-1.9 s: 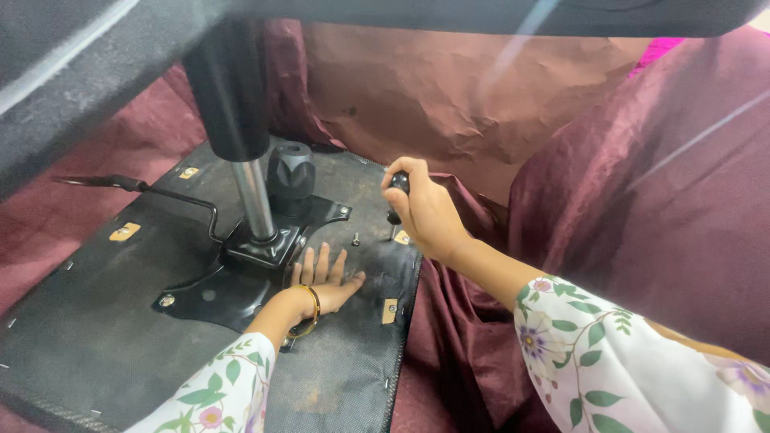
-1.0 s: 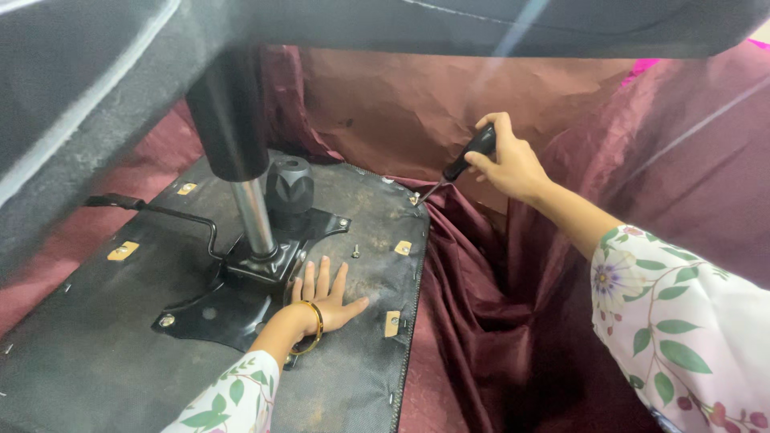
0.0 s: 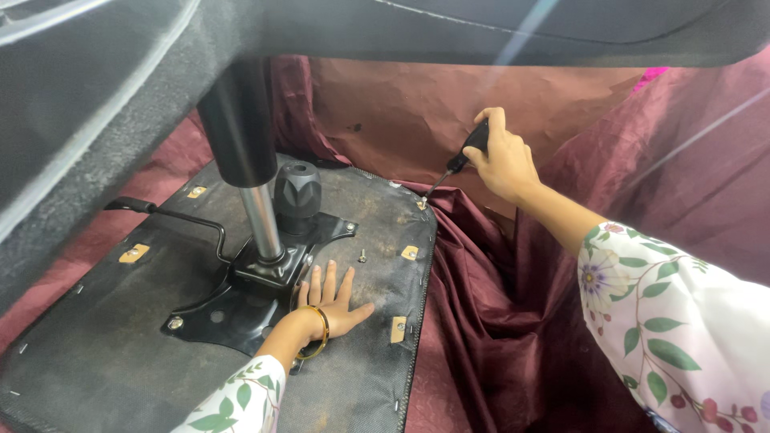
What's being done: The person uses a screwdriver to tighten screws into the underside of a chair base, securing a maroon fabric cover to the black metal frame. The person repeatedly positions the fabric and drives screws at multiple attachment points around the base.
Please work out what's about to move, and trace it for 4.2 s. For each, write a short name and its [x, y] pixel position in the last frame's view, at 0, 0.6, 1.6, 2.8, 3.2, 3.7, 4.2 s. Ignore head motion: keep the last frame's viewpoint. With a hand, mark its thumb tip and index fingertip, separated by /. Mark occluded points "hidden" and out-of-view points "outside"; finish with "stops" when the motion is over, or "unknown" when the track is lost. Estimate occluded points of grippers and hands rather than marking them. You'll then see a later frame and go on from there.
black-handled screwdriver: [463, 156] [463, 167] [452, 157] [443, 151] [445, 152] stops
right hand: [467, 151]/[483, 120] [465, 161]/[475, 130] [457, 143]/[469, 119] [440, 130]/[453, 115] [445, 127]/[455, 110] [453, 132]/[465, 116] [450, 131]/[472, 119]

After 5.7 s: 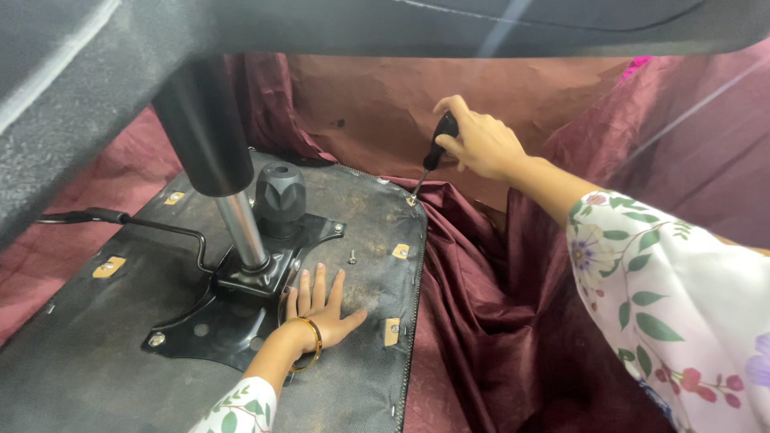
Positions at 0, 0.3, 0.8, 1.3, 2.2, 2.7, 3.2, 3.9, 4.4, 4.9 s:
black-handled screwdriver: [436, 153] [441, 153] [443, 152] [433, 153] [440, 150] [446, 151] [443, 149] [430, 133] stops
right hand: [443, 140]/[448, 120] [442, 124]/[466, 115] [444, 129]/[459, 116] [441, 129]/[447, 122] [440, 128]/[451, 114] [448, 123]/[453, 116] [449, 136]/[446, 108] [428, 143]/[429, 118] [445, 126]/[429, 110] [436, 123]/[440, 110]

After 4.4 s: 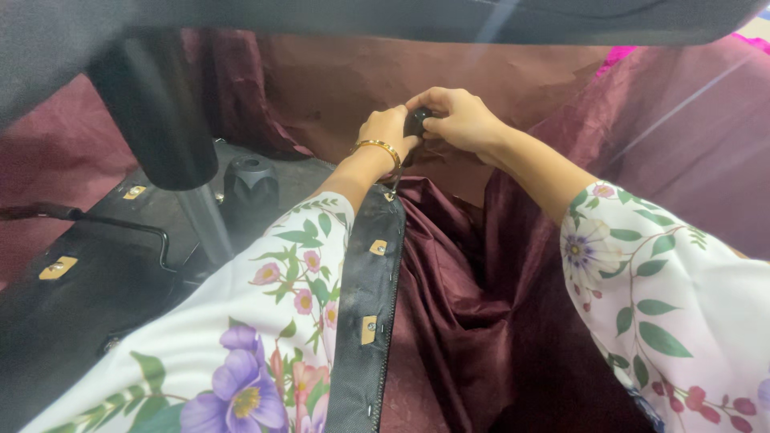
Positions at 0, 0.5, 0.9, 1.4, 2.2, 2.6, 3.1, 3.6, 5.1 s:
black-handled screwdriver: [411, 132] [412, 130] [429, 125] [412, 131] [419, 123] [415, 127] [410, 134] [410, 132] [421, 129]
right hand: [426, 124]/[410, 108] [417, 120]/[421, 108] [413, 115]/[447, 125] [419, 131]/[417, 112] [405, 125]/[429, 116] [408, 127]/[417, 116] [417, 133]/[408, 118] stops

